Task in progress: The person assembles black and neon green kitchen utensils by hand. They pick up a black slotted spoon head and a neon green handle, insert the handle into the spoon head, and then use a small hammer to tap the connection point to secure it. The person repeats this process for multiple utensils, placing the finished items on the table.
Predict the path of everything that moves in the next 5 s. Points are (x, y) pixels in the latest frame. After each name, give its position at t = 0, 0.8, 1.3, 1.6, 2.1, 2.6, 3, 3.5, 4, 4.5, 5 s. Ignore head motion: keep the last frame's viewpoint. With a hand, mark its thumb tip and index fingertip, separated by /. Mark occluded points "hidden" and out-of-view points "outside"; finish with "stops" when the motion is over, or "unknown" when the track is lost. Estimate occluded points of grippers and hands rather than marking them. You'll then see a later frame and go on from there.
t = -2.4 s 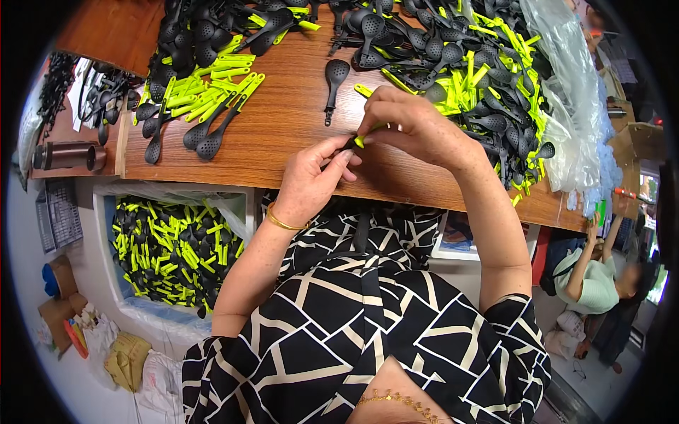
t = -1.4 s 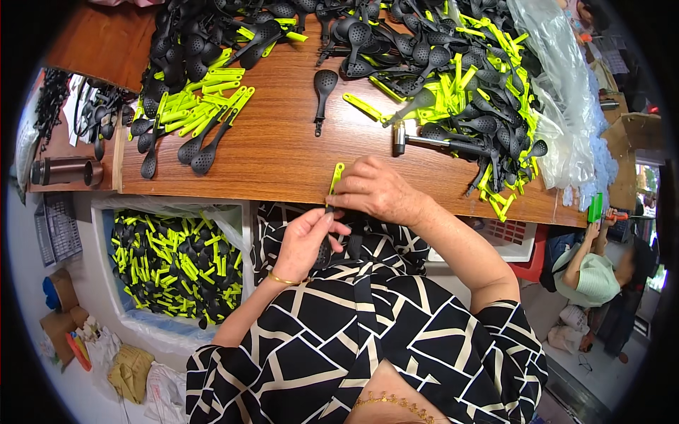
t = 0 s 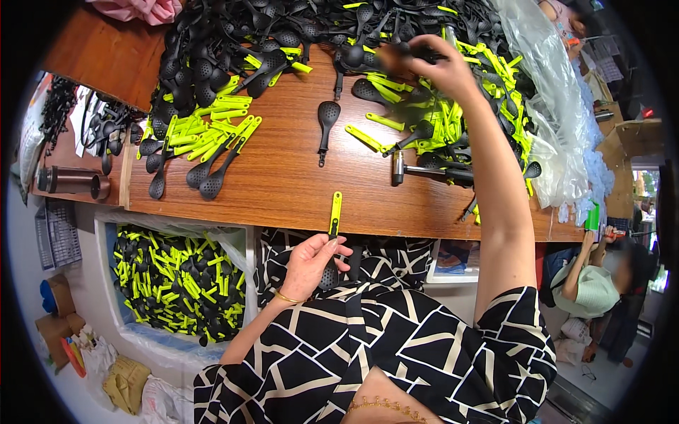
small metal hammer: (424, 172) (424, 172) (424, 172) (424, 172) (424, 172) (424, 172) (424, 172) (424, 172) (424, 172) (424, 169) (363, 225)
neon green handle half: hidden hidden hidden hidden hidden hidden (362, 116) (339, 214) (337, 218) (337, 210) (339, 207)
black slotted spoon head: (369, 91) (362, 102) (363, 138) stops
neon green handle half: hidden (367, 85) (362, 113) (354, 109) stops
right hand: (408, 62)/(412, 45) (380, 89)/(378, 83) (392, 133)/(380, 119) (425, 112)/(411, 100) (389, 101)/(386, 98) (438, 85)/(438, 71) (372, 121)/(373, 117) (337, 218)/(335, 197) (339, 222)/(339, 201) (439, 172)/(440, 162) (396, 230)/(375, 215)

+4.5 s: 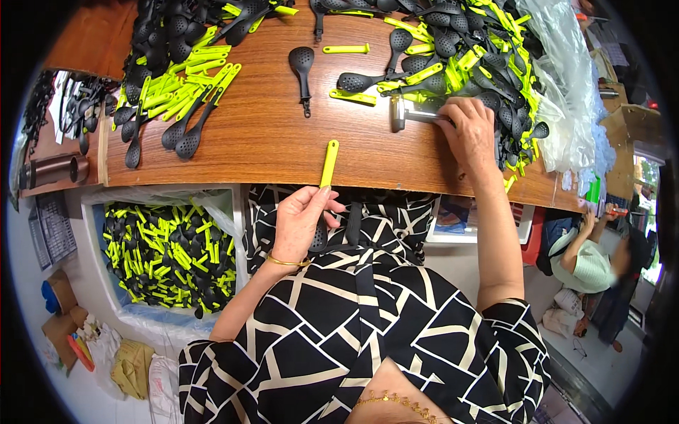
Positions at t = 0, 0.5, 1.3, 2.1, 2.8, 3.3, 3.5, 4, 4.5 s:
small metal hammer: (426, 118) (358, 176) (361, 180) (420, 123) (462, 113) stops
black slotted spoon head: (318, 232) (321, 230) (320, 226) (305, 221) hidden hidden hidden hidden hidden
black slotted spoon head: (302, 68) (302, 68) (302, 68) (302, 68) (302, 68) (302, 90) (303, 93) (328, 126) (326, 138)
neon green handle half: (353, 96) (353, 96) (353, 96) (353, 96) (365, 90) (376, 131) (371, 133) (362, 123) (362, 125)
left hand: (324, 188)/(336, 195) (328, 194)/(338, 194) (329, 197)/(327, 192) (309, 191)/(323, 195) (272, 123)/(277, 107) (298, 90)/(304, 80) (294, 90)/(301, 83) (335, 132)/(341, 117) (330, 140)/(339, 124)
right hand: (442, 123)/(443, 112) (397, 184)/(373, 165) (394, 180)/(375, 165) (440, 136)/(433, 122) (373, 99)/(372, 86) (377, 134)/(378, 123) (378, 136)/(378, 128) (373, 128)/(370, 117) (369, 130)/(365, 118)

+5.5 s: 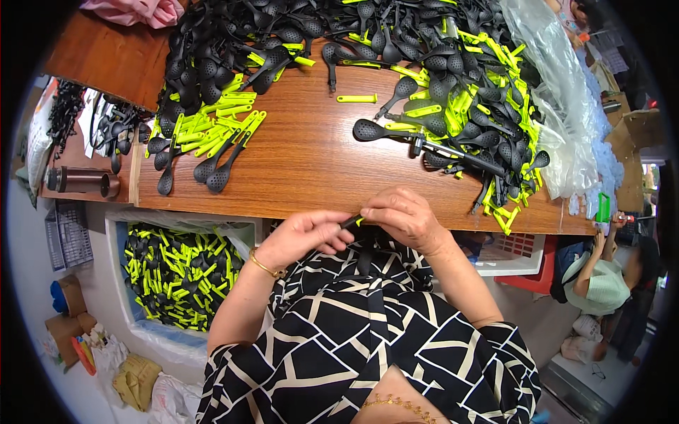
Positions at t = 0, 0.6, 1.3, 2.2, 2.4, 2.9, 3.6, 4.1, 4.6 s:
black slotted spoon head: (342, 225) (313, 265) (307, 189) (333, 261) (335, 260) (327, 252) (324, 261) stops
neon green handle half: (362, 219) (345, 234) (342, 230) (339, 205) (339, 205) (347, 211) (339, 209) (337, 203) (335, 203)
neon green handle half: hidden hidden hidden hidden hidden hidden (356, 167) (350, 199) (339, 217)
neon green handle half: hidden hidden hidden hidden hidden (282, 79) (310, 110) stops
left hand: (336, 229)/(350, 222) (330, 243)/(342, 233) (334, 234)/(347, 229) (340, 231)/(350, 234) (340, 232)/(348, 232) (337, 236)/(341, 231) (333, 235)/(336, 232) stops
right hand: (374, 223)/(367, 215) (359, 234)/(350, 228) (346, 240)/(341, 228) (350, 215)/(337, 213) (353, 135)/(339, 126) (320, 91)/(306, 74) (371, 179)/(366, 173) (363, 192)/(357, 183) (346, 209)/(341, 203)

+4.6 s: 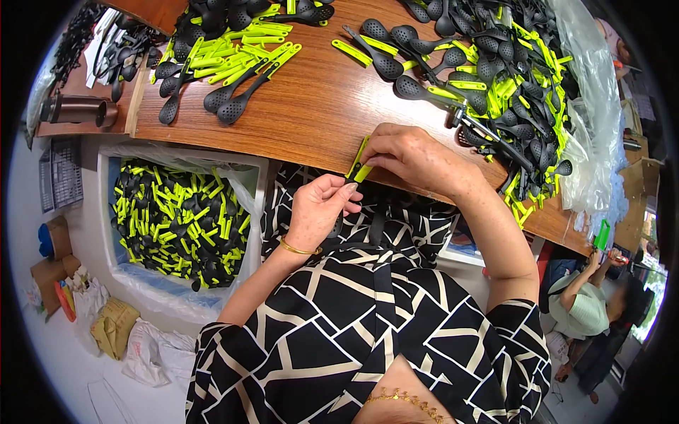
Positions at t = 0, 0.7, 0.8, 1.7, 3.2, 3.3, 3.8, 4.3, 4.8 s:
small metal hammer: (486, 131) (486, 131) (486, 131) (490, 119) (396, 169) (414, 146) (499, 121) (501, 127) (501, 127)
neon green handle half: (364, 172) (356, 170) (354, 170) (355, 154) (355, 155) (349, 152) (205, 186) hidden hidden
black slotted spoon head: (412, 89) (412, 89) (412, 89) (412, 89) (412, 89) (412, 89) (412, 89) (412, 89) (474, 106)
neon green handle half: (351, 52) (351, 52) (351, 52) (351, 52) (351, 52) (351, 52) (351, 52) (351, 52) (379, 100)
left hand: (352, 186)/(354, 186) (352, 186)/(353, 185) (351, 185)/(353, 186) (350, 179)/(361, 196) (352, 185)/(355, 181) (349, 180)/(354, 180) (210, 202)/(208, 198) (353, 83)/(362, 69) (378, 106)/(380, 102)
right hand: (373, 165)/(368, 157) (361, 158)/(357, 152) (360, 158)/(355, 152) (485, 147)/(495, 137) (424, 186)/(410, 163) (434, 176)/(426, 149) (502, 145)/(509, 121) (436, 104)/(440, 93) (436, 113)/(442, 111)

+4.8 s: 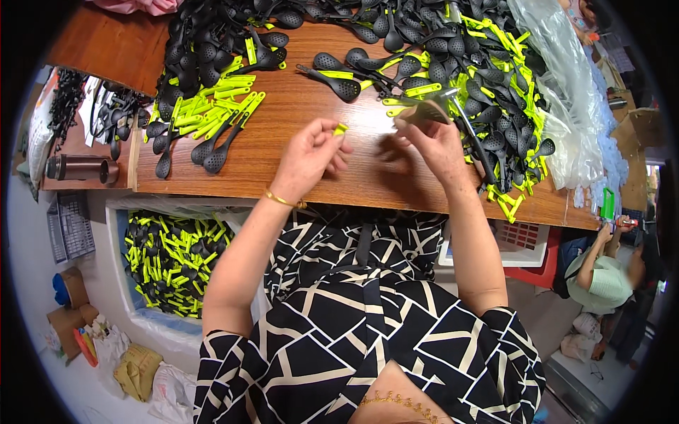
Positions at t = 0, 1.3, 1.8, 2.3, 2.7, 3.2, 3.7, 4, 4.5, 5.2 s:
black slotted spoon head: (424, 112) (371, 151) (301, 217) (308, 216) (309, 231) (306, 232) (311, 205) (317, 210) (315, 241) (318, 234)
neon green handle half: (339, 129) (331, 150) (327, 134) (352, 165) (330, 173) (330, 179) (341, 165) (340, 173) (332, 192) (335, 199)
left hand: (340, 135)/(342, 130) (326, 152)/(324, 133) (307, 200)/(319, 189) (315, 193)/(326, 182) (326, 198)/(337, 191) (325, 198)/(339, 192) (327, 198)/(342, 195) (331, 206)/(345, 201) (328, 217)/(339, 213) (332, 216)/(343, 222)
right hand: (395, 128)/(401, 124) (363, 154)/(358, 140) (348, 167)/(326, 155) (366, 172)/(357, 155) (333, 174)/(325, 154) (329, 181)/(323, 161) (341, 167)/(337, 148) (340, 174)/(337, 157) (334, 195)/(331, 181) (341, 214)/(326, 201)

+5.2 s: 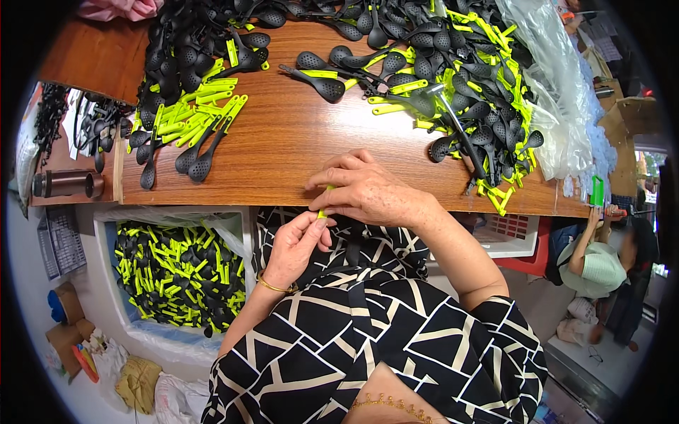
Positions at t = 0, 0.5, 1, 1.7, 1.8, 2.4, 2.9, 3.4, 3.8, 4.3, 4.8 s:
black slotted spoon head: (312, 240) (313, 235) hidden hidden hidden (294, 255) (299, 233) (292, 235) (291, 229) (305, 253) (306, 255)
neon green handle half: (325, 201) (313, 180) (345, 216) (344, 212) (336, 205) (290, 190) (299, 195) (295, 195) (294, 192) (299, 188) (300, 197)
neon green handle half: hidden hidden hidden hidden hidden hidden hidden (248, 20) (306, 57) (303, 173) (301, 187)
left hand: (322, 219)/(333, 224) (311, 202)/(329, 203) (341, 230)/(346, 230) (339, 228)/(337, 220) (330, 212)/(342, 207) (296, 216)/(304, 216) (303, 223)/(308, 224) (299, 222)/(303, 223) (298, 218)/(303, 222) (306, 215)/(315, 218) (309, 219)/(317, 216)
right hand: (331, 217)/(316, 204) (392, 100)/(390, 85) (351, 221)/(347, 209) (355, 211)/(343, 203) (350, 201)/(334, 194) (241, 63)/(239, 57) (323, 74)/(320, 68) (259, 27)/(253, 25) (322, 53)/(311, 49) (301, 180)/(295, 157) (306, 195)/(298, 168)

